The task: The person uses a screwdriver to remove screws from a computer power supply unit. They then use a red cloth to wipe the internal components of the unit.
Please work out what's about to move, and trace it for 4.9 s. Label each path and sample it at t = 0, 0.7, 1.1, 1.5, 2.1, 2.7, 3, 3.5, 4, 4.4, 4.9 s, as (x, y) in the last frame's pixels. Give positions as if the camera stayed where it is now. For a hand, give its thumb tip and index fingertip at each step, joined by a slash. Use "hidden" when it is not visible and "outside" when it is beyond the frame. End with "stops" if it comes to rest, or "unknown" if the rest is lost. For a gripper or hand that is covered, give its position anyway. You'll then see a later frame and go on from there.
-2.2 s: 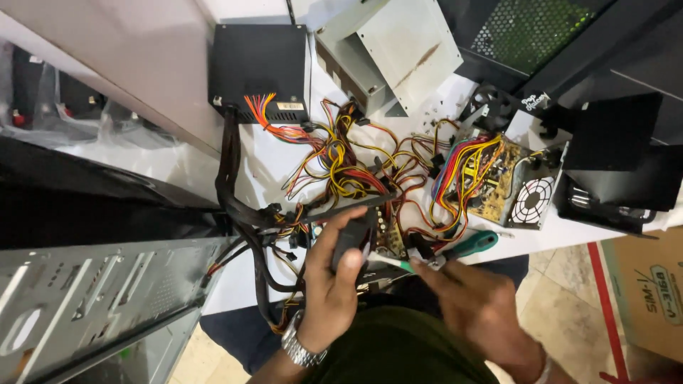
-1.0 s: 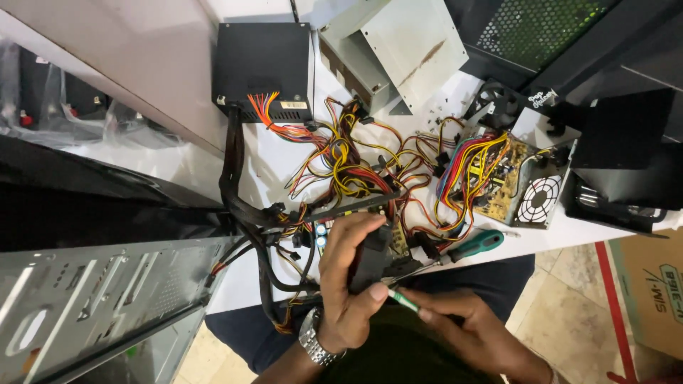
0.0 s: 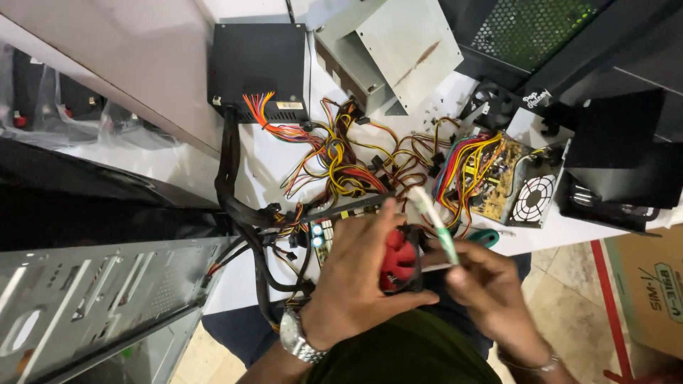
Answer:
small black fan with red blades: (399, 259) (395, 255) (382, 254) (354, 252) (346, 252) (357, 241) (358, 243) (363, 261) (354, 254) (353, 250) (348, 247)
green and white toothbrush: (441, 231) (438, 215) (412, 230) (422, 252) (399, 263) (404, 296) (401, 304) (426, 240) (414, 243) (429, 250) (381, 281)
left hand: (435, 305)/(389, 201) (386, 262)/(363, 210) (406, 290)/(370, 214) (339, 221)/(373, 204) (348, 223)/(367, 209) (359, 241)/(370, 207) (359, 250)/(372, 208) (371, 236)/(385, 222) (358, 228)/(378, 216) (335, 216)/(373, 212) (316, 223)/(356, 206)
right hand: (449, 274)/(434, 250) (418, 252)/(419, 238) (414, 264)/(413, 266) (452, 265)/(436, 247) (431, 271)/(409, 255) (423, 310)/(395, 312) (421, 318)/(391, 322) (476, 236)/(436, 226) (477, 235)/(426, 232) (464, 267)/(447, 238) (411, 299)/(391, 274)

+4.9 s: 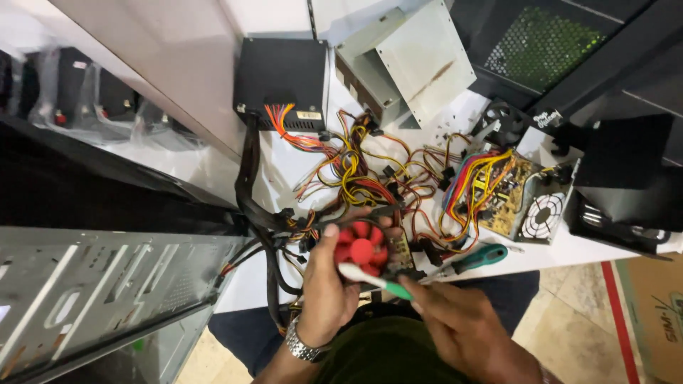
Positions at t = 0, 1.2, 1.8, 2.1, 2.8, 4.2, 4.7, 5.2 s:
small black fan with red blades: (362, 251) (353, 252) (357, 255) (371, 260) (361, 250) (377, 266) (374, 255) (374, 254)
green and white toothbrush: (392, 287) (413, 265) (412, 253) (402, 268) (473, 281) (545, 258) stops
left hand: (332, 226)/(370, 212) (328, 223)/(364, 212) (326, 228)/(363, 214) (342, 229)/(382, 219) (335, 224)/(368, 212) (370, 238)/(395, 224) (357, 226)/(388, 215) (355, 224)/(378, 221)
right hand: (420, 306)/(402, 280) (442, 285)/(426, 259) (445, 271)/(425, 246) (437, 287)/(415, 257) (500, 308)/(492, 282) (399, 284)/(388, 246) (428, 296)/(447, 313) (427, 297)/(443, 312)

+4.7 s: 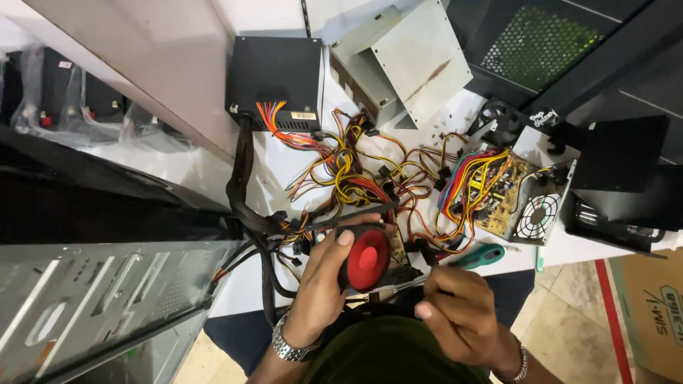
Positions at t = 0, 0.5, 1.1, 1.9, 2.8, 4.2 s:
small black fan with red blades: (366, 259) (367, 258) (376, 269) (373, 273) (419, 236) (412, 244)
open black power supply unit: (363, 250) (363, 250) (363, 250) (363, 250) (346, 251) (358, 255)
left hand: (349, 230)/(380, 218) (348, 228)/(370, 224) (359, 235)/(386, 231) (357, 244)/(383, 234) (313, 287)/(326, 267) (357, 282)/(341, 246)
right hand: (421, 301)/(441, 317) (420, 302)/(437, 316) (434, 332)/(415, 307) (373, 325)/(402, 264) (420, 268)/(440, 215) (413, 278)/(435, 229)

